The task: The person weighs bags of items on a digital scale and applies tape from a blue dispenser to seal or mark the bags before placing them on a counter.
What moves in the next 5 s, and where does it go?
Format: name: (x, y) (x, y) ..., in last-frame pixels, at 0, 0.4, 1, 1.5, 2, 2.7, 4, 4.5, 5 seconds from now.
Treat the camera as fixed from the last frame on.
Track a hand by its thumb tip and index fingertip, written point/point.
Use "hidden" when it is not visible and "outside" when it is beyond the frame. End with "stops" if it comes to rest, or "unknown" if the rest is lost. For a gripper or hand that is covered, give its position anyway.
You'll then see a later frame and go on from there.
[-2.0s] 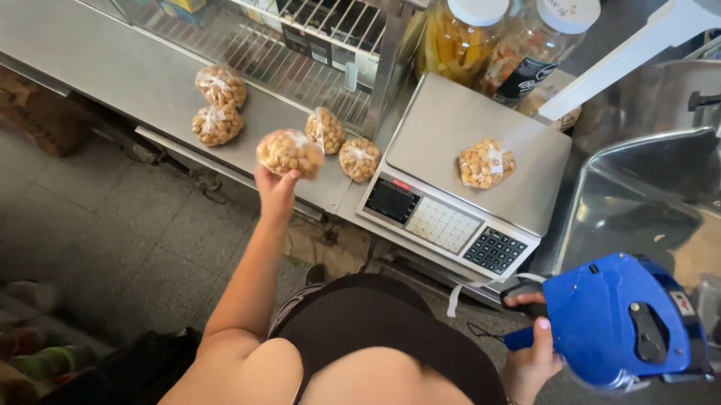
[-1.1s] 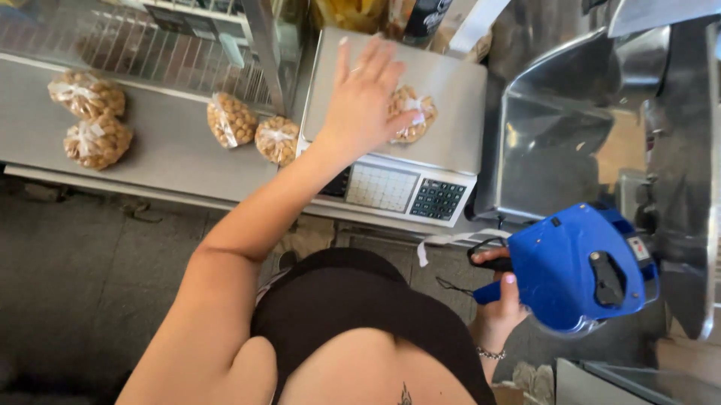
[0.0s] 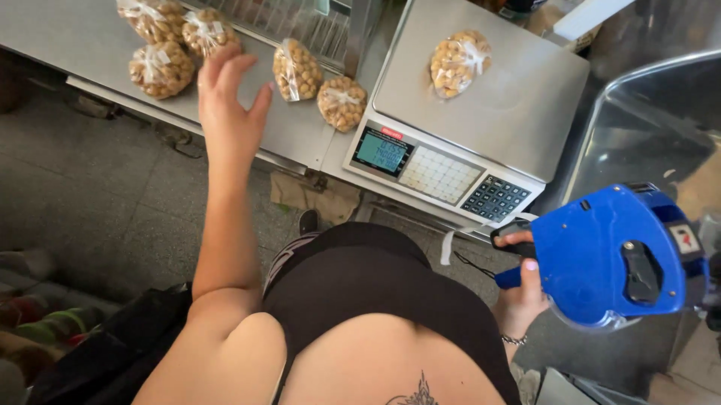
blue label gun: (608, 256) (609, 264) (499, 193) (505, 198) (511, 221) (531, 220) (513, 190) (510, 189) (507, 189)
clear bag of nuts: (458, 63) (458, 63) (458, 63) (458, 63) (458, 63) (452, 88) (457, 84) (465, 90) (456, 90)
left hand: (264, 82)/(254, 61) (283, 97)/(282, 81) (419, 180)/(434, 173) (425, 177)/(438, 170) (444, 134)/(474, 125) (442, 68)/(459, 63) (468, 94)/(483, 71) (471, 94)/(485, 72) (432, 136)/(444, 105)
right hand: (527, 257)/(519, 238) (531, 262)/(514, 248) (474, 225)/(495, 218) (473, 229)/(488, 227) (457, 223)/(488, 219) (478, 232)/(466, 233) (479, 222)/(473, 237) unknown

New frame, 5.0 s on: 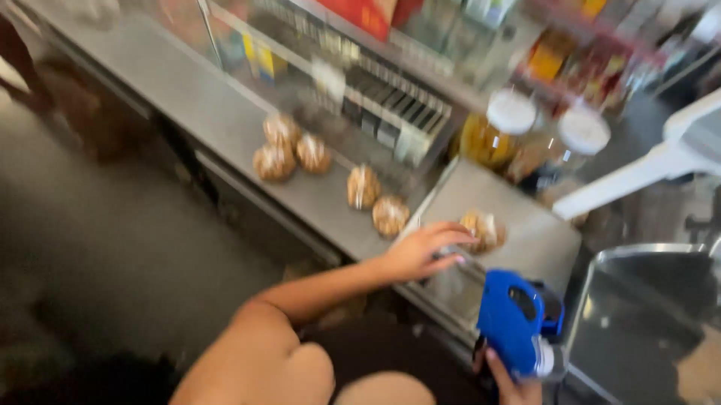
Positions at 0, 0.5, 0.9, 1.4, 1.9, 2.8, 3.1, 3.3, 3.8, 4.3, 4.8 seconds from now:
blue label gun: (516, 323) (536, 348) (528, 352) (550, 371) outside (570, 398) (571, 384) (580, 375) (594, 394) (525, 346) (476, 307)
clear bag of nuts: (482, 232) (482, 232) (482, 232) (482, 232) (453, 229) (402, 225) (322, 185) (315, 182) stops
clear bag of nuts: (363, 187) (363, 187) (354, 205) (469, 275) (529, 252) stops
left hand: (461, 259)/(473, 240) (359, 189)/(351, 172) (354, 200)/(343, 189) (461, 284)/(488, 266) (504, 253)/(524, 248) (396, 239)/(407, 220) (327, 194)/(330, 168) (358, 204)/(360, 186) (363, 216)/(367, 201) (446, 336)/(468, 265) (456, 363)/(471, 259)
right hand: (491, 354)/(487, 355) (500, 368)/(497, 366) (493, 373)/(491, 371) (508, 387)/(512, 383) outside (516, 400)/(522, 391) (515, 388)/(522, 374) (520, 373)/(512, 367) (533, 386)/(526, 372) (491, 361)/(491, 346) (442, 355)/(453, 333)

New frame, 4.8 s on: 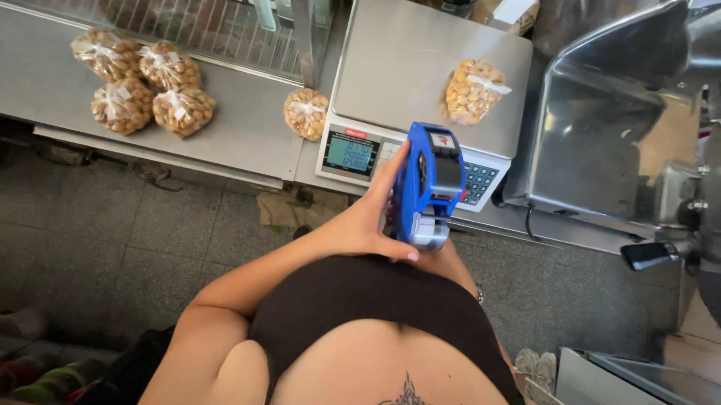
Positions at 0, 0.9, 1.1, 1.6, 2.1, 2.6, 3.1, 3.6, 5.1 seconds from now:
blue label gun: (428, 188) (439, 201) (437, 201) (438, 202) (440, 204) (437, 198) (433, 195) (434, 195) (560, 236)
clear bag of nuts: (473, 91) (473, 91) (473, 91) (473, 91) (473, 91) (473, 91) (473, 91) (473, 91) (452, 93)
left hand: (418, 263)/(405, 138) (426, 263)/(428, 153) (424, 262)/(424, 154) (424, 263)/(424, 154) (427, 265)/(429, 157) (421, 263)/(423, 157) (417, 258)/(421, 158) (415, 256)/(419, 157) (447, 89)/(460, 80)
right hand: (410, 245)/(417, 217) (418, 261)/(426, 243) (418, 257)/(427, 244) (420, 257)/(427, 247) (424, 257)/(430, 249) (457, 226)/(459, 217) (475, 200)/(470, 190) (481, 194)/(466, 194) (496, 242)/(504, 228)

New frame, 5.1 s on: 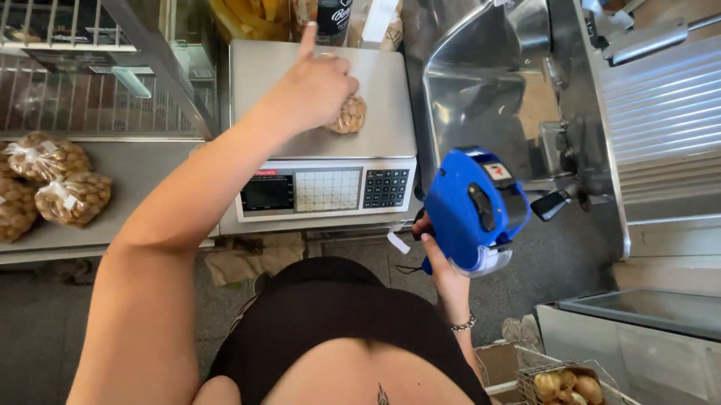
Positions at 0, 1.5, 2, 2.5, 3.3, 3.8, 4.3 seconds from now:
blue label gun: (473, 211) (427, 196) (433, 204) (419, 218) (397, 240) (389, 241) (390, 242)
clear bag of nuts: (346, 113) (330, 117) (316, 117) stops
left hand: (341, 110)/(351, 99) (343, 117)/(333, 95) (294, 130)/(290, 98) (195, 204)/(178, 176) (229, 199)/(225, 152) stops
right hand: (424, 233)/(427, 219) (412, 234)/(410, 242) (415, 242)/(412, 236) (411, 260)/(408, 235) (401, 279)/(401, 273) (392, 279)/(394, 271) (391, 280)/(395, 272)

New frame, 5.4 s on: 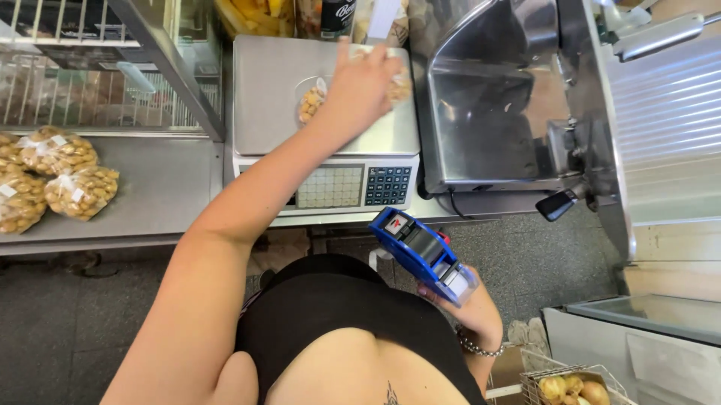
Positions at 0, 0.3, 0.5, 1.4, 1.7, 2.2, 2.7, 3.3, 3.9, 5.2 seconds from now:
blue label gun: (421, 254) (434, 255) (422, 247) (408, 225) (454, 206) (456, 208) (454, 198) (437, 159) (416, 130) (354, 202)
clear bag of nuts: (313, 102) (337, 114) (335, 112) (120, 171) (128, 166) stops
clear bag of nuts: (386, 79) (361, 83) (361, 83) (361, 83) (361, 83) (361, 83) (361, 83) (361, 83) (361, 86) (351, 87)
left hand: (389, 107)/(396, 80) (356, 114)/(338, 66) (349, 138)/(331, 97) (183, 171)/(147, 145) (175, 174)/(147, 150) (202, 173)/(176, 149) (227, 179)/(206, 152) (305, 123)/(317, 97) (337, 85)/(363, 65) (324, 248)/(299, 190)
right hand: (420, 294)/(422, 287) (429, 293)/(429, 280) (421, 284)/(422, 277) (402, 264)/(404, 245) (421, 244)/(421, 233) (426, 245)/(427, 233) (422, 234)/(423, 224) (408, 198)/(417, 195) (410, 173)/(420, 200) (360, 235)/(348, 235)

